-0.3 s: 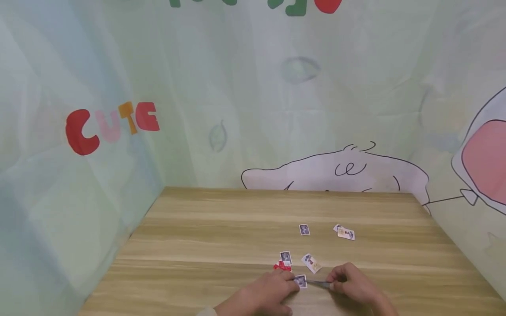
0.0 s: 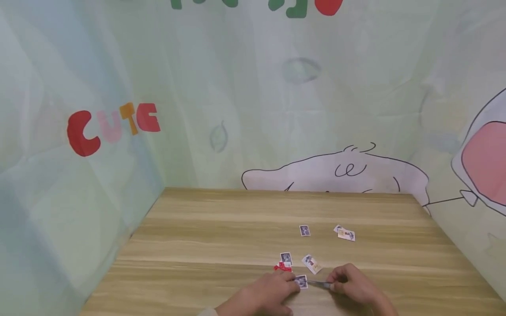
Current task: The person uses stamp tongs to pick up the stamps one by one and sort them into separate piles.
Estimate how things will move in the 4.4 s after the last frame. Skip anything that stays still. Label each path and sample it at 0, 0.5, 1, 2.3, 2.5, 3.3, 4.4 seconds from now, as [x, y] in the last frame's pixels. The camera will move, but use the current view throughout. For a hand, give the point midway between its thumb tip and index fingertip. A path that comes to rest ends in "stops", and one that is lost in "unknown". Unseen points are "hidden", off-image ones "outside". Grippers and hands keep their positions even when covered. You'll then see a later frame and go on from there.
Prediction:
metal stamp tongs: [320, 284] [321, 283] [326, 279] [313, 253] [311, 251] [315, 245] [324, 241]
purple stamp: [301, 282] [302, 281] [302, 276] [290, 247] [289, 244] [296, 236] [308, 232]
left hand: [285, 300] [285, 298] [280, 293] [262, 278] [264, 280] stops
right hand: [319, 284] [319, 283] [322, 280] [308, 256] [307, 254] [312, 248] [321, 245]

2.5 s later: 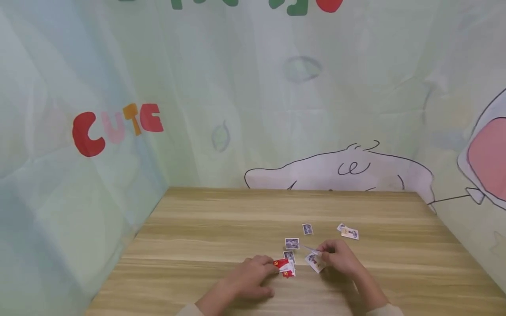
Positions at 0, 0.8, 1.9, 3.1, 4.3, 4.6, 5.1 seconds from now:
metal stamp tongs: [313, 250] [317, 244] [327, 240] [325, 247] [308, 267] [304, 268] [303, 265]
purple stamp: [292, 243] [298, 234] [310, 231] stops
right hand: [310, 252] [315, 246] [323, 243] [323, 252] [306, 269] [303, 270] [302, 268]

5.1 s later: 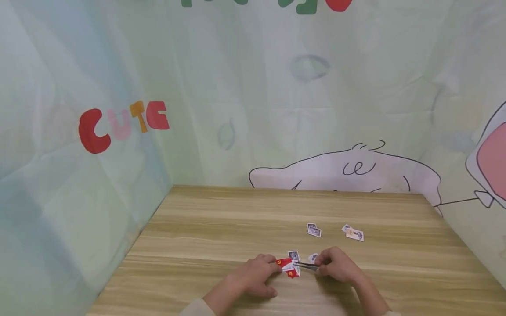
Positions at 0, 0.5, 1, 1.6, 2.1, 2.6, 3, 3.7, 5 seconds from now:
metal stamp tongs: [307, 265] [305, 267] [306, 266] [309, 265] [305, 266] [307, 264] [306, 263] [305, 261] [306, 248]
red and white flag stamp: [285, 264] [284, 264] [286, 263] [286, 263] [285, 263] [286, 264] [285, 264] [287, 265] [285, 247]
right hand: [306, 268] [304, 269] [306, 268] [306, 268] [304, 269] [306, 267] [306, 266] [305, 263] [305, 251]

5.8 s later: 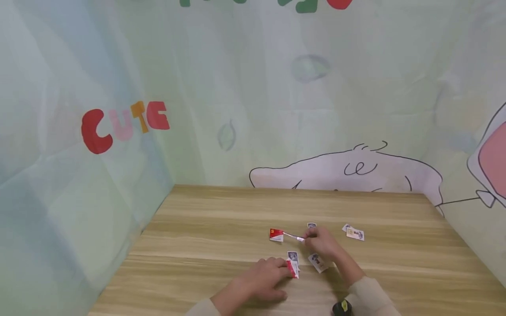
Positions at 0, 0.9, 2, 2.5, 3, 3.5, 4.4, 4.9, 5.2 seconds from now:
metal stamp tongs: [295, 237] [287, 233] [291, 235] [288, 231] [290, 226] [297, 233] [305, 257] [306, 268] [308, 269]
right hand: [294, 240] [284, 235] [289, 238] [286, 233] [289, 230] [296, 237] [302, 260] [305, 271] [307, 272]

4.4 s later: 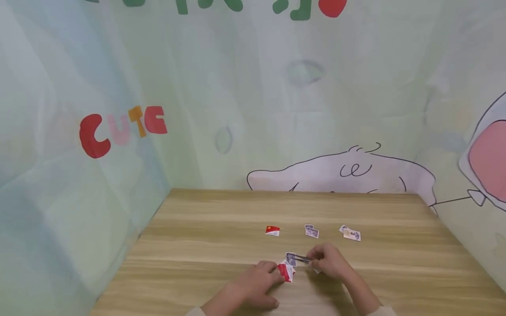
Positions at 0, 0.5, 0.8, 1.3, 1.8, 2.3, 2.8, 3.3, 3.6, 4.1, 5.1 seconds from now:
metal stamp tongs: [302, 258] [303, 269] [305, 269] [304, 270] [302, 273] [306, 274] [309, 268] [308, 253] [306, 250] [300, 241] [293, 238]
red and white flag stamp: [285, 272] [284, 272] [284, 271] [283, 271] [283, 271] [287, 270] [288, 264] [289, 248] [287, 245] [282, 236] [277, 233]
left hand: [272, 290] [270, 290] [270, 290] [270, 290] [269, 290] [271, 292] [271, 289] [273, 284] [275, 284] [281, 281] [281, 281]
right hand: [299, 261] [302, 271] [304, 272] [302, 274] [301, 276] [305, 275] [306, 271] [306, 256] [303, 253] [298, 244] [289, 239]

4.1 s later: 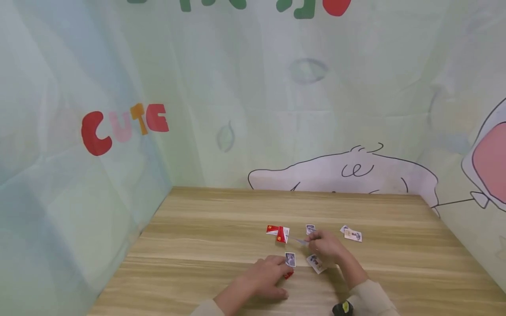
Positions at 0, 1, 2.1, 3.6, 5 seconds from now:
metal stamp tongs: [300, 241] [293, 237] [299, 235] [306, 255] [306, 257]
right hand: [299, 244] [290, 238] [298, 240] [305, 257] [306, 259]

